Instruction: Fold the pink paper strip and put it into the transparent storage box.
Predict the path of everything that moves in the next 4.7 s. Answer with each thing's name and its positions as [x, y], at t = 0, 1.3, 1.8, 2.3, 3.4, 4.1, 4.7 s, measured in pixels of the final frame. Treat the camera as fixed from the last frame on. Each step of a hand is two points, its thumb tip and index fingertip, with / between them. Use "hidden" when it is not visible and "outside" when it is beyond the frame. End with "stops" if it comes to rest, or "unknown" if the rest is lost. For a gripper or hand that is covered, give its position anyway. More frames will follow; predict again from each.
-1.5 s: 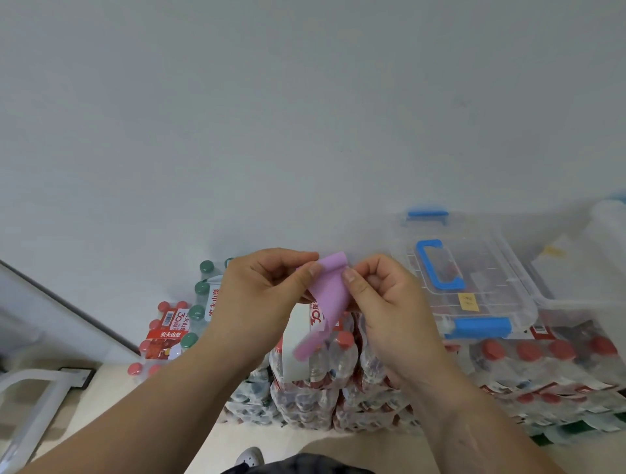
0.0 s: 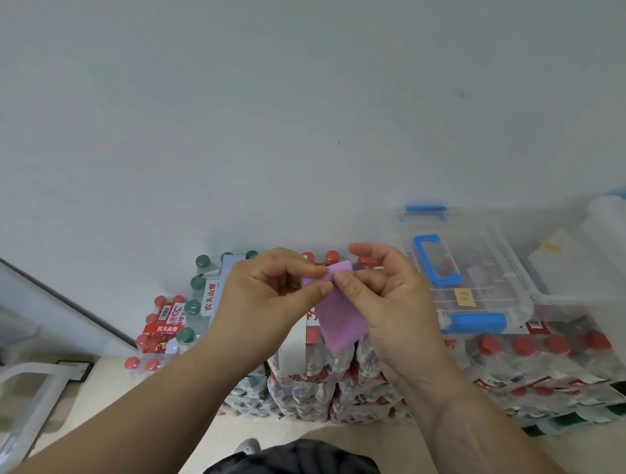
pink paper strip: [337, 303] [331, 299] [336, 300] [336, 296] [333, 307] [339, 300] [349, 281]
left hand: [325, 284]/[326, 272] [321, 277]/[324, 264] [323, 282]/[325, 264] [324, 276]/[331, 261] [323, 283]/[329, 269] [333, 288]/[336, 269] [346, 273]/[347, 258]
right hand: [337, 271]/[346, 249] [343, 278]/[349, 248] [348, 269]/[347, 256] [347, 270]/[349, 261] [341, 280]/[354, 269] [354, 274]/[360, 274] [358, 266]/[364, 265]

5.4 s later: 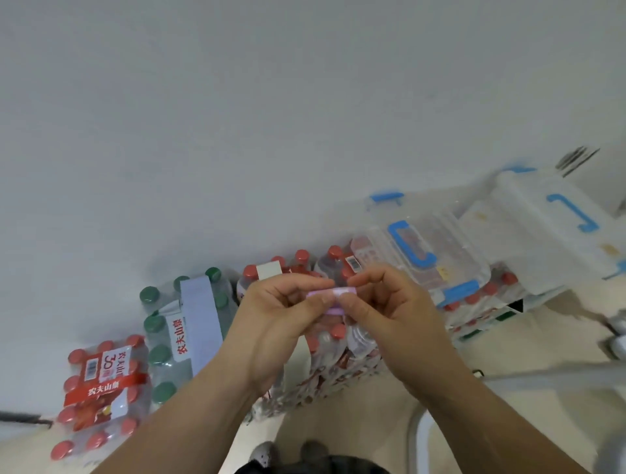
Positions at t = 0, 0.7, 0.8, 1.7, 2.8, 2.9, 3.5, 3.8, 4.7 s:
pink paper strip: [333, 297] [397, 321] [414, 318] [450, 255] [446, 261] [445, 271] [439, 251] [387, 194] [362, 214]
transparent lid with blue handle: [424, 254] [424, 254] [424, 254] [424, 254] [415, 257] [413, 260] [416, 260] [416, 266] [413, 271]
transparent storage box with blue latches: [421, 261] [421, 261] [421, 261] [406, 255] [401, 266] [398, 268] [402, 269] [411, 274] [408, 277]
left hand: [333, 294]/[336, 283] [396, 329]/[392, 314] [418, 325]/[418, 300] [442, 258]/[456, 253] [447, 268]/[452, 265] [450, 275]/[458, 269] [449, 253]/[460, 250] [381, 198]/[390, 202] [372, 220]/[375, 214]
right hand: [344, 296]/[346, 289] [399, 326]/[407, 324] [418, 320]/[421, 317] [461, 293]/[455, 278] [469, 284]/[483, 284] [474, 288]/[486, 287] [477, 271]/[487, 263] [408, 241]/[400, 226] [392, 247]/[393, 230]

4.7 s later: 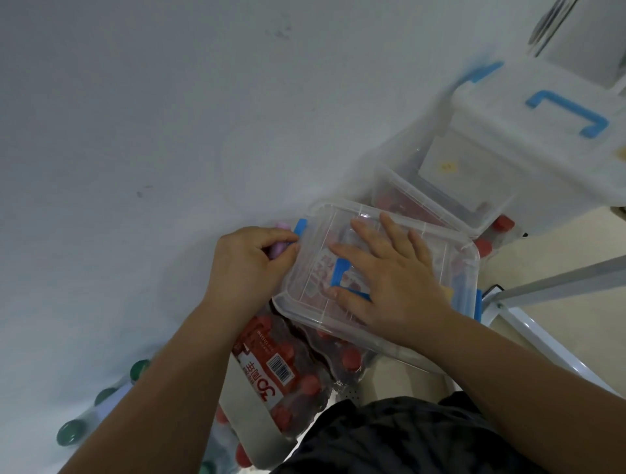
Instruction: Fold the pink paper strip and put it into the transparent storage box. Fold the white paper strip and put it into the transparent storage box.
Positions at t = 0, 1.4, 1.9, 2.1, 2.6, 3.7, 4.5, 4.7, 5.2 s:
pink paper strip: [280, 242] [420, 278] [417, 285] [406, 285] [411, 285] [296, 374] [209, 406] [215, 379] [310, 287]
transparent lid with blue handle: [377, 283] [356, 277] [361, 276] [361, 272] [385, 273] [268, 362] [213, 413] [208, 426] [213, 409]
transparent storage box with blue latches: [374, 290] [351, 282] [353, 284] [349, 282] [366, 284] [373, 276] stops
left hand: [296, 245]/[298, 234] [435, 294]/[441, 292] [448, 374]/[442, 289] [436, 371]/[434, 288] [453, 349]/[451, 291] [391, 472]/[331, 381] [219, 435]/[227, 403] [210, 406]/[233, 391] [323, 302]/[292, 300]
right hand: [328, 286]/[331, 243] [461, 302]/[464, 307] [461, 313]/[457, 287] [463, 331]/[450, 281] [484, 277]/[473, 268] [355, 343]/[357, 318] [241, 388]/[231, 364] [235, 381]/[223, 376] [309, 297]/[306, 304]

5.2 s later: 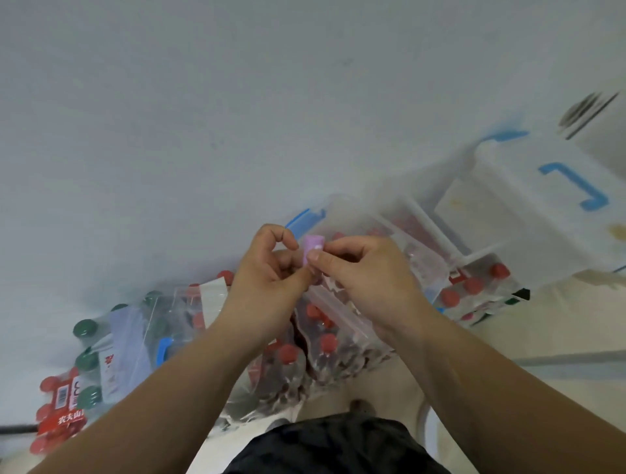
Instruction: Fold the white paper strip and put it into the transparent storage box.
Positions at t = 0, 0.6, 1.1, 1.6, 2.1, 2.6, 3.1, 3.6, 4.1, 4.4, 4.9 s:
pink paper strip: [312, 248] [328, 257] [302, 274] [298, 271] [307, 274] [311, 270] [311, 270] [311, 270] [311, 270] hidden hidden
transparent lid with blue handle: [210, 347] [210, 347] [210, 347] [210, 347] [210, 347] [210, 347] [183, 352] [191, 344] [171, 325] [212, 283] [355, 283]
transparent storage box with blue latches: [367, 279] [356, 280] [355, 284] [353, 282] [357, 279] stops
left hand: [318, 259]/[295, 252] [311, 265]/[279, 252] [306, 262]/[281, 239] [300, 264]/[277, 238] [301, 261]/[277, 239] [251, 264]/[227, 251] [156, 333]/[138, 308] [159, 364]/[147, 325] [117, 334]/[99, 309] [149, 297]/[135, 259] [335, 288]/[323, 238]
right hand: [309, 251]/[305, 256] [322, 250]/[332, 267] [304, 275]/[311, 278] [297, 272]/[307, 280] [308, 264]/[309, 270] [278, 224]/[273, 226] [212, 332]/[221, 305] [232, 343]/[240, 313] [228, 306]/[232, 278] [294, 276]/[291, 250] [425, 317]/[430, 294]

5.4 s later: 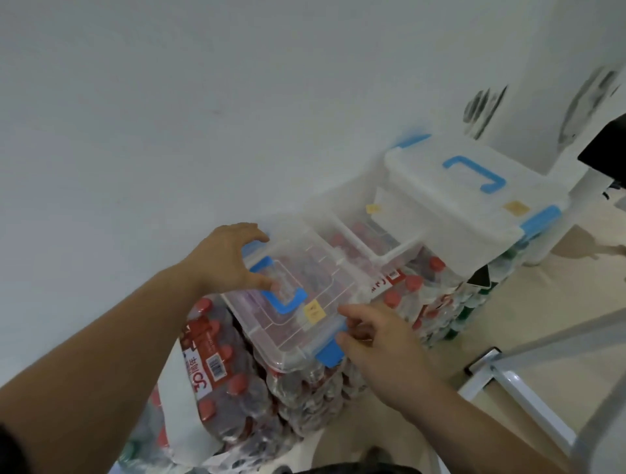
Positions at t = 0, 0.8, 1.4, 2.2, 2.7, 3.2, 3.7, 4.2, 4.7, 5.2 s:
white paper strip: [182, 406] [182, 406] [182, 406] [182, 406] [182, 406] [182, 406] [182, 406] [181, 389] [202, 386] [165, 392]
transparent lid with blue handle: [291, 289] [294, 294] [296, 292] [302, 303] [302, 299] [304, 295] [314, 283] stops
transparent storage box with blue latches: [291, 297] [291, 297] [295, 301] [301, 308] [300, 306] [301, 302] [316, 289] stops
left hand: [282, 287]/[270, 238] [313, 320]/[295, 256] [313, 323]/[295, 254] [280, 283]/[259, 242] [252, 260]/[237, 241] [258, 248]/[251, 233] [155, 326]/[144, 311] [141, 357]/[130, 344] [149, 339]/[155, 335] [116, 350]/[109, 355]
right hand: [341, 332]/[337, 305] [348, 297]/[355, 271] [336, 322]/[352, 305] [293, 296]/[289, 266] [267, 298]/[273, 263] [269, 286]/[281, 253] [170, 316]/[178, 284] [143, 346]/[164, 328] [167, 326]/[168, 327] [143, 338]/[140, 343]

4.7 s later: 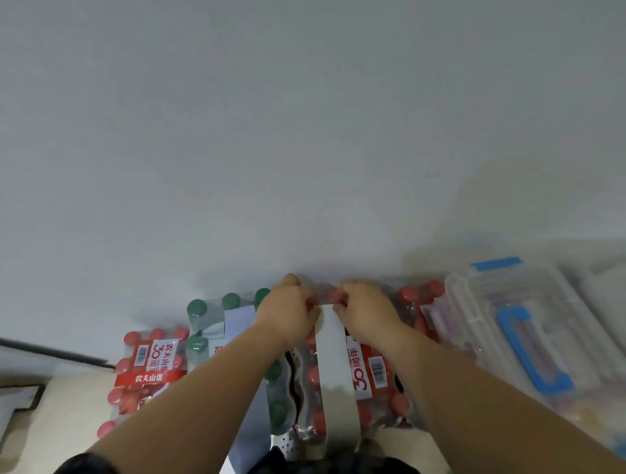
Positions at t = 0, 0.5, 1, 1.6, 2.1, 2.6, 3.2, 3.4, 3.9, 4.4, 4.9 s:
white paper strip: [335, 371] [340, 383] [369, 449] outside outside outside outside outside outside outside outside
left hand: [314, 307]/[317, 303] [334, 331]/[333, 336] [366, 439]/[376, 430] outside outside outside outside outside outside outside outside
right hand: [335, 302]/[334, 303] [360, 330]/[359, 336] [396, 443]/[397, 445] outside outside outside outside outside outside outside outside

